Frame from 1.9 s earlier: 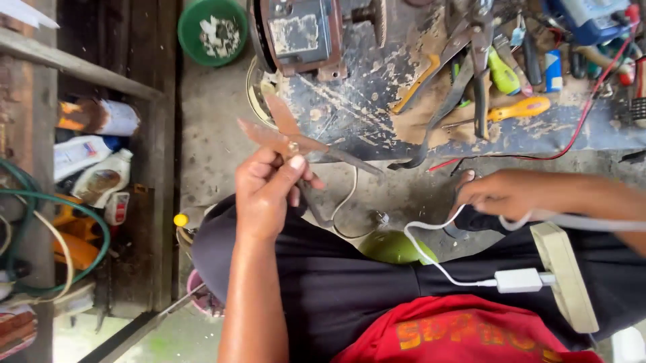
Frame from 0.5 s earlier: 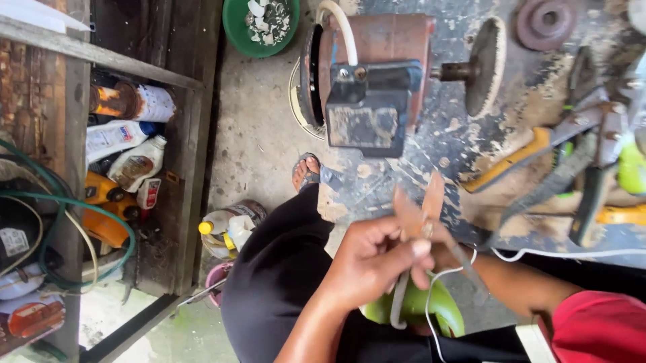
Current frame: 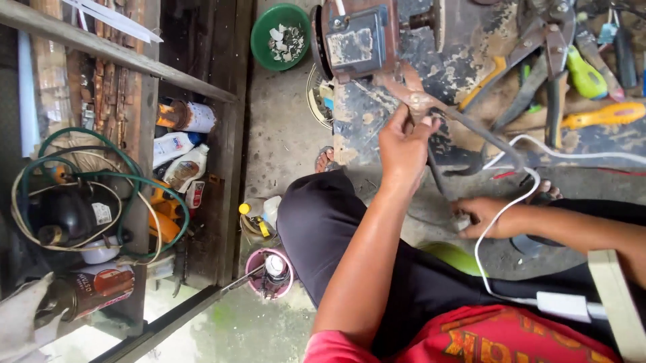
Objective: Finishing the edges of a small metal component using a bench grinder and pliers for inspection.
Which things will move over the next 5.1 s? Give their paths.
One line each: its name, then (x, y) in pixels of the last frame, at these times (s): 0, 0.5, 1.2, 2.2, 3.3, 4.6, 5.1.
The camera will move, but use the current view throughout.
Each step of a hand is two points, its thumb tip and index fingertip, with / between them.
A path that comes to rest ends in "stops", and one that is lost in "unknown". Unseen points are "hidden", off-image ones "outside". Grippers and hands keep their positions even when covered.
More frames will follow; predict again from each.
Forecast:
rusty metal tin snips: (418, 101) (412, 111) (412, 111) (412, 111) (412, 111) (426, 115) (453, 113)
white electrical plug with cord: (461, 220) (464, 235) (499, 229) (579, 293) (539, 273) (504, 250) (504, 250)
cream power strip with white charger: (618, 306) (618, 306) (618, 306) (553, 294) (551, 290) (549, 273) (549, 273)
left hand: (431, 118)/(420, 102) (418, 166)/(413, 145) (481, 247)/(480, 215) (545, 286)/(574, 289) (535, 282)/(554, 280) (425, 189)/(429, 180) (441, 198)/(447, 188)
right hand: (462, 235)/(446, 217) (462, 239)/(455, 218) (506, 231)/(489, 218) (591, 292)/(571, 299) (564, 287)/(585, 303) (483, 150)/(482, 128) (528, 117)/(511, 99)

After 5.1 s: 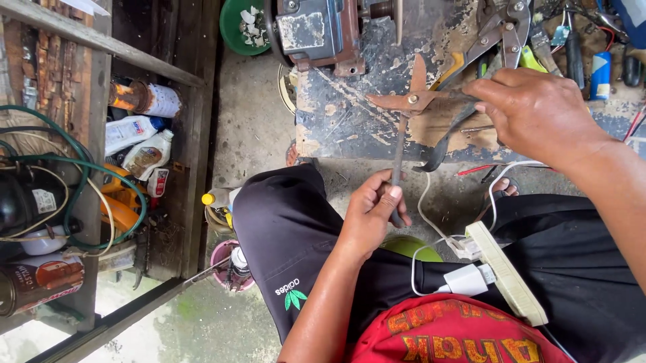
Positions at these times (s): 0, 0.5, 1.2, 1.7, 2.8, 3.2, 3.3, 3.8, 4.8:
rusty metal tin snips: (413, 102) (415, 84) (403, 63) (403, 56) (412, 54) (414, 51) (413, 53) (411, 48) (420, 37)
left hand: (396, 188)/(403, 178) (416, 169)/(424, 160) (398, 81)/(403, 89) (396, 72)/(405, 82) (416, 76)/(414, 67) (442, 69)/(428, 70) (445, 69)/(428, 68) (445, 70)/(420, 68) (427, 69)/(409, 46)
right hand: (485, 111)/(470, 92) (478, 78)/(472, 61) (460, 60)/(456, 43) (461, 58)/(457, 36) (474, 45)/(476, 31) (474, 24)/(467, 9) (466, 40)/(464, 21) (479, 77)/(456, 51) (479, 59)/(470, 34)

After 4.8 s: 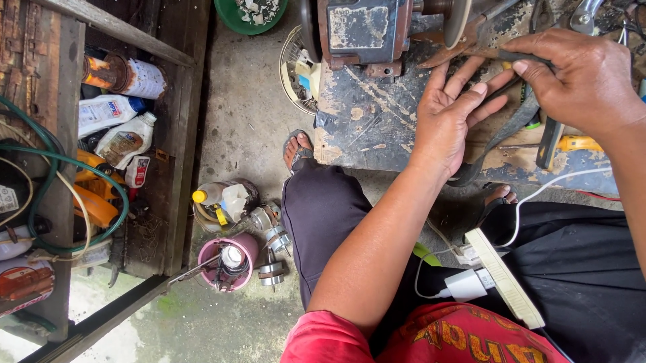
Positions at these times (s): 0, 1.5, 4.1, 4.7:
rusty metal tin snips: (468, 42) (484, 37) hidden (552, 57)
left hand: (480, 83)/(453, 51) (491, 99)/(483, 48) (512, 124)/(514, 91) (544, 145)/(523, 74)
right hand: (522, 71)/(515, 42) (540, 58)/(532, 36) outside (607, 89)/(622, 54)

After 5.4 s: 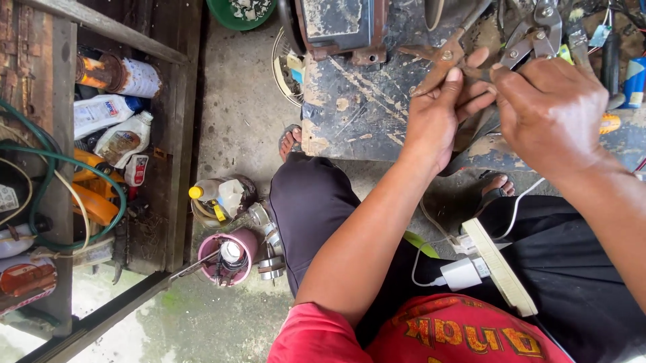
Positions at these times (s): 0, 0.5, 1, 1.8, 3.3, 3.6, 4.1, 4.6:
rusty metal tin snips: (448, 56) (449, 38) (444, 32) (461, 23) (469, 16) (467, 19) stops
left hand: (462, 70)/(475, 51) (454, 49)/(470, 38) (456, 51)/(471, 36) (478, 67)/(476, 23) (487, 63)/(490, 35) (480, 55)/(495, 35) (473, 51)/(488, 29) (471, 62)/(468, 22)
right hand: (510, 81)/(498, 79) (492, 76)/(488, 60) (489, 68)/(490, 42) (511, 38)/(512, 19) (531, 34)/(531, 15) (530, 39)/(532, 13) (572, 21)/outside (541, 35)/(540, 8)

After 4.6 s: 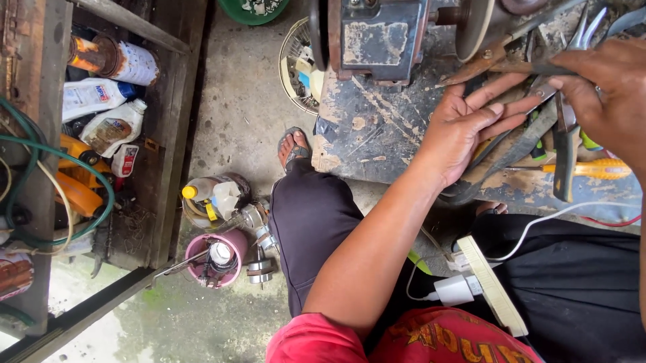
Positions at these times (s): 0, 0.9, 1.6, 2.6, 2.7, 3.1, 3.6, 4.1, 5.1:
left hand: (500, 105)/(499, 63) (404, 35)/outside (402, 33)/outside (401, 31)/outside (399, 32)/outside (400, 32)/outside (403, 23)/outside (400, 25)/outside (406, 17)/outside
right hand: (562, 78)/(563, 50) (521, 87)/(524, 62) (519, 88)/(526, 61) (525, 95)/(531, 68) (525, 94)/(531, 66) (539, 80)/(547, 58) (532, 91)/(538, 62) (535, 78)/(543, 62) (529, 84)/(538, 66)

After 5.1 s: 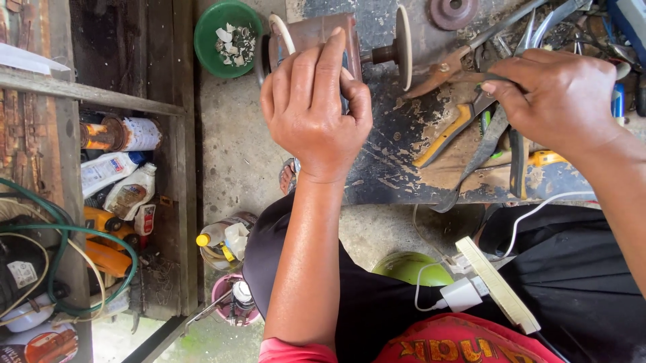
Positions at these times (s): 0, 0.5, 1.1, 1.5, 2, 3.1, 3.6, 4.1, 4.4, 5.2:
rusty metal tin snips: (446, 68) (419, 75) (419, 75) (437, 66) (437, 74) (409, 65) (410, 63) (406, 65) (406, 64) (417, 61)
right hand: (490, 83)/(495, 65) (464, 89)/(463, 73) (466, 98)/(466, 70) (484, 93)/(485, 66) (476, 90)/(484, 80) (444, 91)/(447, 68) (443, 92)/(446, 69) (443, 92)/(446, 82) (441, 96)/(442, 74) (457, 86)/(460, 74)

